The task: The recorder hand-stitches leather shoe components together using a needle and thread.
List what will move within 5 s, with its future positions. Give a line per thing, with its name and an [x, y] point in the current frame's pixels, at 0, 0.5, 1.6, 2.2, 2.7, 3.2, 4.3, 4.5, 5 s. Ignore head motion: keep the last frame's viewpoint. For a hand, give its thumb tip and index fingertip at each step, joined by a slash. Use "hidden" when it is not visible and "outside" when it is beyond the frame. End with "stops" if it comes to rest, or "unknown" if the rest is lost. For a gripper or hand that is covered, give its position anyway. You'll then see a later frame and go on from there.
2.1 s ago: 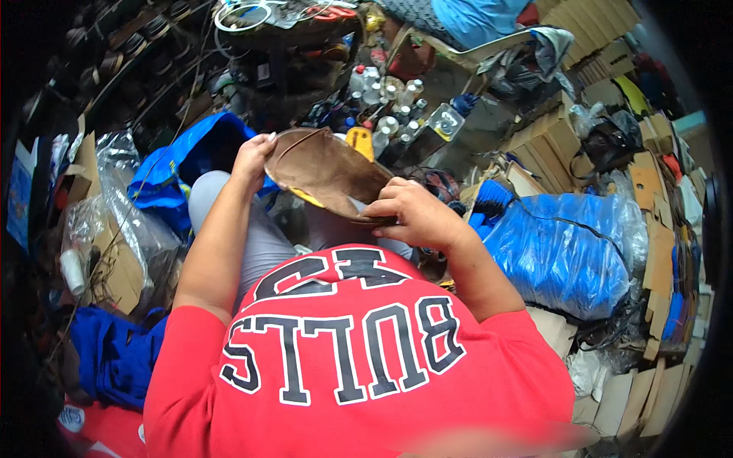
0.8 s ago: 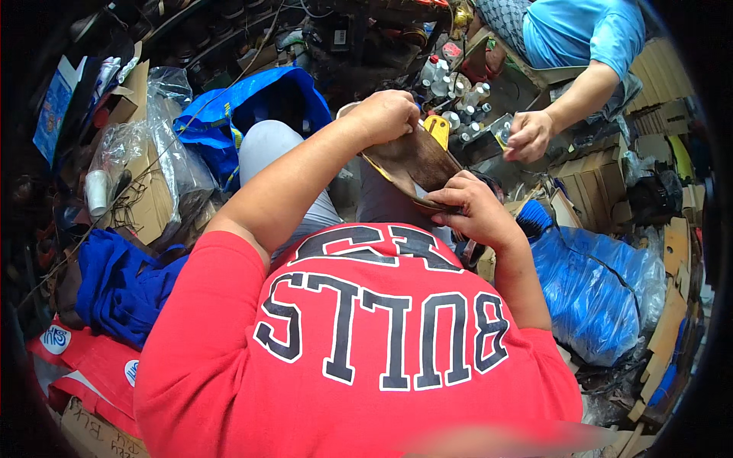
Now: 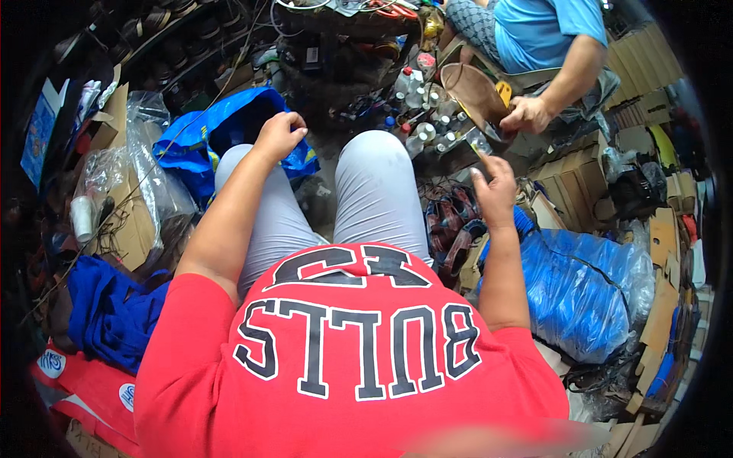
navy and brown leather shoe upper: hidden hidden hidden hidden hidden hidden [251, 97] [317, 103] [286, 130]
large blue tarp bag with yellow-lettered straps: [227, 132] [227, 132] [227, 132] [243, 157] [233, 159] [238, 167] [218, 133] stops
left hand: [304, 132]/[301, 127] [268, 103]/[267, 102] [272, 169]/[278, 164] [212, 121]/[214, 118] [239, 174]/[240, 178] [233, 188]/[230, 185] [243, 105]/[256, 91] [321, 134]/[271, 75] [249, 137]/[305, 101]
right hand: [474, 171]/[480, 153] [409, 149]/[406, 140] [402, 170]/[402, 161] [396, 166]/[395, 159] [394, 164]/[395, 159] [401, 166]/[403, 162] [289, 129]/[273, 84] [315, 75]/[321, 68] [336, 106]/[326, 88]

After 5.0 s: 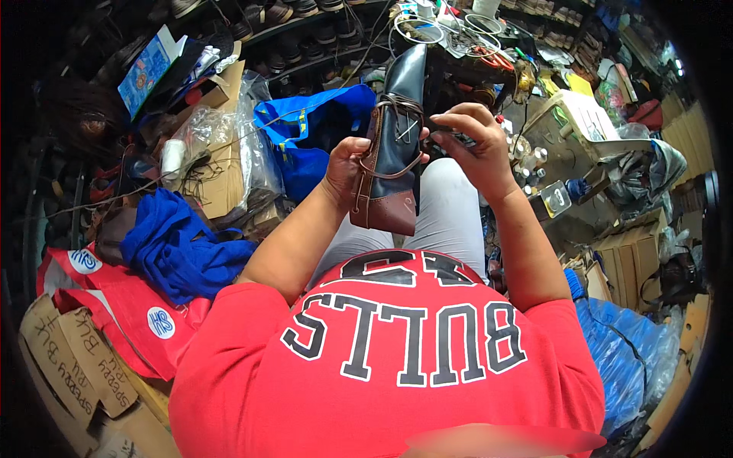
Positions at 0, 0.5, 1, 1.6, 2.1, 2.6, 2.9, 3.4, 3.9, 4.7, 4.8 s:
navy and brown leather shoe upper: [395, 143] [388, 155] [354, 150] [457, 176] [427, 196] [424, 189] [427, 185] [406, 194] stops
black stitching thread with needles: [407, 128] hidden hidden hidden hidden hidden hidden hidden hidden [318, 151] [317, 151]
left hand: [365, 139]/[415, 124] [387, 138]/[406, 137] [340, 165]/[356, 125] [414, 210]/[424, 159] [405, 222]/[410, 181] [397, 206]/[409, 177] [386, 186]/[400, 164] [357, 168]/[357, 165] [417, 176]/[408, 171] [242, 130]/[241, 136] [235, 137]/[232, 141]
right hand: [440, 135]/[435, 118] [411, 134]/[410, 125] [652, 184]/[653, 177] [648, 356]/[649, 369] [552, 232]/[555, 219] [447, 178]/[453, 162] [446, 196]/[450, 199] [454, 182]/[453, 165] [450, 182]/[450, 160] [434, 174]/[453, 186] [431, 174]/[451, 185]

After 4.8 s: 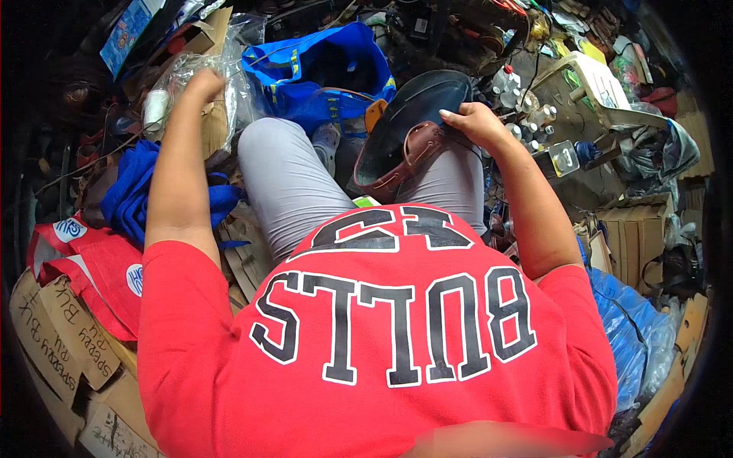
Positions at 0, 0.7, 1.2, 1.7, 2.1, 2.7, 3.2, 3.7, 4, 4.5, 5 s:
navy and brown leather shoe upper: [410, 131] [405, 147] [409, 140] [402, 141] stops
black stitching thread with needles: [315, 88] hidden hidden [422, 136] [443, 134] [369, 123] [365, 149] [360, 140] [351, 148] [352, 145] [375, 138]
left hand: [227, 75]/[224, 79] [398, 111]/[394, 103] [418, 178]/[403, 121] [416, 129]/[422, 120] [437, 112]/[429, 118] [79, 73]/[91, 99] [329, 156]/[325, 140] [326, 132]/[326, 136] [228, 131]/[232, 133] [236, 129]/[239, 131] [360, 178]/[368, 168]
right hand: [437, 113]/[458, 128] [427, 130]/[441, 138] [420, 117]/[439, 126] [426, 149]/[433, 139] [509, 147]/[512, 152] [616, 168]/[612, 140] [489, 180]/[488, 169] [630, 152]/[622, 133] [594, 191]/[588, 190] [581, 204]/[576, 212] [548, 154]/[543, 152]

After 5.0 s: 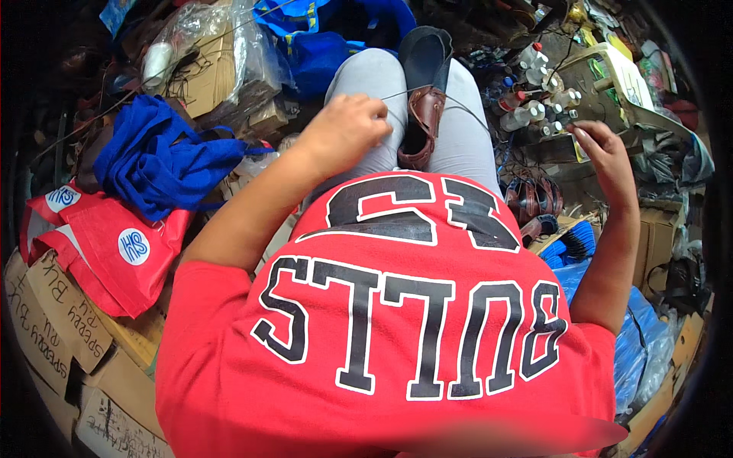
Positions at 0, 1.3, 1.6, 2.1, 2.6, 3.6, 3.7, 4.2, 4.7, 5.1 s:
black stitching thread with needles: [395, 95] [433, 111] [374, 107] [381, 106] stops
left hand: [377, 138]/[387, 127] [438, 106]/[438, 107] [359, 68]/[361, 68] [413, 68]/[420, 55] [433, 81]/[442, 63] [439, 79]/[454, 81] [438, 79]/[453, 81] [434, 80]/[450, 81] stops
right hand: [577, 132]/[571, 130] [449, 127]/[445, 105] [484, 158]/[481, 151] [467, 130]/[466, 125] [465, 101]/[456, 94] [468, 96]/[453, 88] [468, 99]/[452, 90] [465, 92]/[451, 84] [464, 105]/[451, 93] [464, 91]/[450, 86]

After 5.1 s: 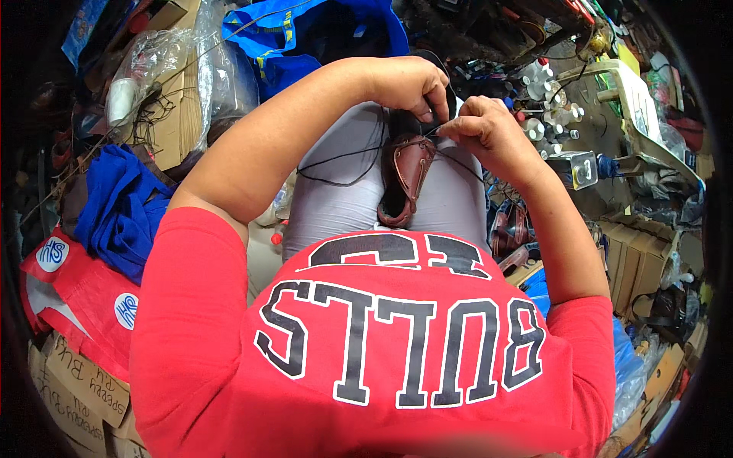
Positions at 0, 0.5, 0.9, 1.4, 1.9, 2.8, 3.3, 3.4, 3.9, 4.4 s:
black stitching thread with needles: [362, 151] [361, 156] [360, 155] [360, 154] [391, 139] [352, 141] [362, 125] [365, 137] [385, 123] [381, 121]
left hand: [423, 123]/[447, 123] [413, 132]/[420, 125] [418, 130]/[429, 132] [419, 129]/[430, 130] [404, 161]/[402, 140] [407, 153]/[408, 156] [399, 154]/[400, 154] [377, 155]/[377, 152] [328, 130]/[350, 117] [368, 132]/[378, 127]
right hand: [459, 137]/[444, 133] [456, 144]/[444, 138] [458, 149]/[447, 142] [455, 147]/[445, 142] [458, 147]/[441, 137] [460, 137]/[445, 130] [451, 148]/[440, 137] [455, 148]/[442, 138] [448, 169]/[434, 147] [448, 167]/[435, 145]

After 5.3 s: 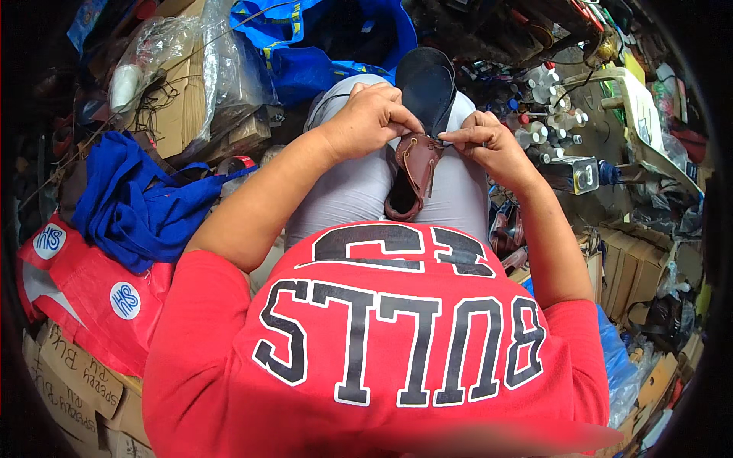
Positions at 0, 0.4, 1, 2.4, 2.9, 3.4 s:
left hand: [404, 133]/[417, 130] [394, 136]/[413, 131] [384, 142]/[404, 133] [387, 137]/[409, 135] [391, 141]/[406, 131] [389, 145]/[408, 136]

